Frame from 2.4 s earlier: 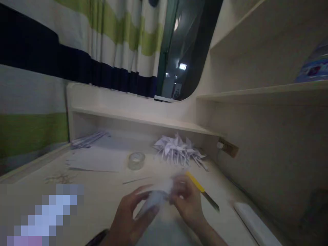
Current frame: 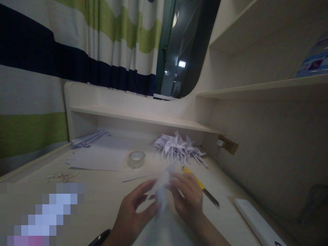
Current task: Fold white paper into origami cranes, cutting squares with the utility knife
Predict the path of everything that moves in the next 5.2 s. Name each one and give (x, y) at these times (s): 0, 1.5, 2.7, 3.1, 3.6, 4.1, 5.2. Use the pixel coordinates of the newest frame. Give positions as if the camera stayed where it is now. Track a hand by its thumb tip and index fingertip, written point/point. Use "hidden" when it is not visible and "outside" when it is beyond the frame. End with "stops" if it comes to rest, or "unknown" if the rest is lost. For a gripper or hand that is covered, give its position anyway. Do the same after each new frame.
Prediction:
white paper pinwheel head: (163, 186) (159, 183) (159, 186) (159, 186) (159, 186) (162, 189) (156, 199)
left hand: (159, 200)/(159, 182) (155, 196)/(157, 182) (150, 191)/(160, 189) (151, 191)/(160, 192) (151, 193)/(160, 189) (155, 201)/(161, 190) (151, 190)/(151, 199)
right hand: (172, 184)/(169, 184) (166, 185)/(166, 190) (170, 196)/(164, 196) (169, 195)/(163, 197) (168, 196)/(164, 199) (171, 197)/(165, 198) (166, 201)/(163, 206)

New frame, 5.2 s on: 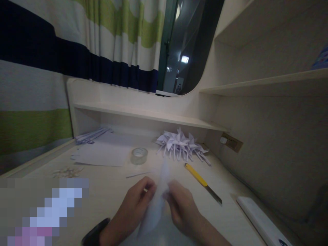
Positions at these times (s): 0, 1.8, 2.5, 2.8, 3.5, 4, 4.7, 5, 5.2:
white paper pinwheel head: (159, 195) (155, 191) (155, 201) (156, 197) (158, 192) (167, 189) (179, 173) (180, 176) (177, 182)
rolled white paper stick: (140, 174) (140, 174) (140, 174) (140, 174) (140, 174) (143, 176) (148, 180) (150, 181) (152, 192)
left hand: (154, 186)/(154, 195) (158, 194)/(159, 201) (158, 189)/(156, 203) (157, 183)/(155, 198) (155, 187)/(155, 193) (149, 169)/(151, 177) (152, 170)/(154, 171) (156, 171)/(158, 164) (158, 177)/(161, 168)
right hand: (169, 197)/(166, 202) (166, 196)/(161, 192) (164, 198)/(158, 199) (165, 195)/(160, 196) (165, 194)/(160, 194) (173, 183)/(169, 184) (182, 173)/(183, 174) (179, 176)/(177, 174) (178, 178)/(176, 176)

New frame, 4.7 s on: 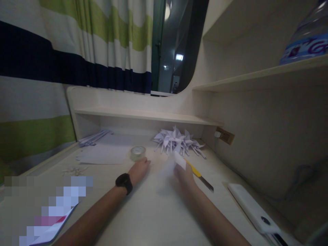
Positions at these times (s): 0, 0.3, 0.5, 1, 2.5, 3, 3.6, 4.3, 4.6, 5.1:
white paper pinwheel head: (172, 165) (173, 167) (169, 173) (164, 180) (163, 183) (162, 185) (163, 186) (161, 192) (161, 186) (160, 173)
rolled white paper stick: (144, 172) (146, 173) (147, 181) (146, 189) (144, 194) (149, 209) (154, 209) (136, 213) (137, 208) (138, 200)
left hand: (149, 165)/(151, 166) (151, 164)/(153, 159) (152, 169)/(155, 162) (156, 175)/(161, 166) (155, 176)/(161, 173) (156, 179)/(162, 174) (156, 180)/(162, 177) (156, 183)/(163, 178) (153, 179)/(159, 174) (155, 174)/(160, 174)
right hand: (175, 165)/(176, 166) (171, 167)/(170, 166) (170, 169)/(168, 168) (170, 172)/(166, 172) (165, 176)/(162, 177) (166, 176)/(163, 179) (165, 178)/(162, 180) (159, 183)/(161, 186) (164, 179)/(161, 180) (167, 177)/(162, 174)

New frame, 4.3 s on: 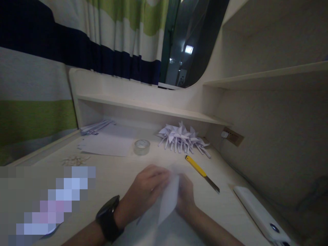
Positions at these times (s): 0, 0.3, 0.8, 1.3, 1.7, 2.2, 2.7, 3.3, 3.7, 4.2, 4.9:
white paper pinwheel head: (171, 191) (170, 185) (169, 171) (172, 185) (171, 186) (170, 188) (171, 189) (173, 189) (173, 189) (171, 182) (174, 179)
rolled white paper stick: (145, 213) (146, 207) (148, 199) (149, 191) (158, 195) (157, 214) (159, 215) (159, 214) (160, 215) (162, 215) (157, 206)
left hand: (166, 181)/(174, 177) (162, 176)/(169, 172) (165, 171)/(169, 172) (163, 170)/(166, 175) (162, 172)/(164, 179) (163, 174)/(163, 183) (164, 177)/(164, 186) (164, 178)/(162, 187) (164, 180)/(163, 188) (165, 177)/(163, 187) (167, 177)/(164, 183)
right hand: (168, 182)/(171, 186) (173, 178)/(170, 178) (177, 176)/(171, 172) (174, 178)/(172, 178) (173, 179)/(172, 179) (172, 182)/(170, 183) (174, 185)/(170, 184) (174, 186)/(170, 185) (175, 184)/(172, 186) (175, 182)/(171, 186) (179, 176)/(176, 178)

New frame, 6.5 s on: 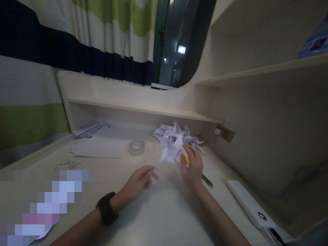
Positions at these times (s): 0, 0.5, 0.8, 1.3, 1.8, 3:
white paper pinwheel head: (171, 150) (167, 146) (159, 146) (157, 148) (160, 150) (153, 145)
rolled white paper stick: (158, 165) (155, 168) (153, 170) (151, 172) (150, 173) (152, 169)
left hand: (155, 171)/(157, 178) (155, 170)/(157, 171) (157, 172)/(160, 170) (153, 172)/(155, 171) (157, 178)/(159, 174) (154, 174)/(158, 171)
right hand: (183, 156)/(182, 147) (168, 166)/(168, 162) (160, 172)/(158, 162) (172, 163)/(170, 159) (155, 182)/(150, 170) (167, 170)/(163, 168)

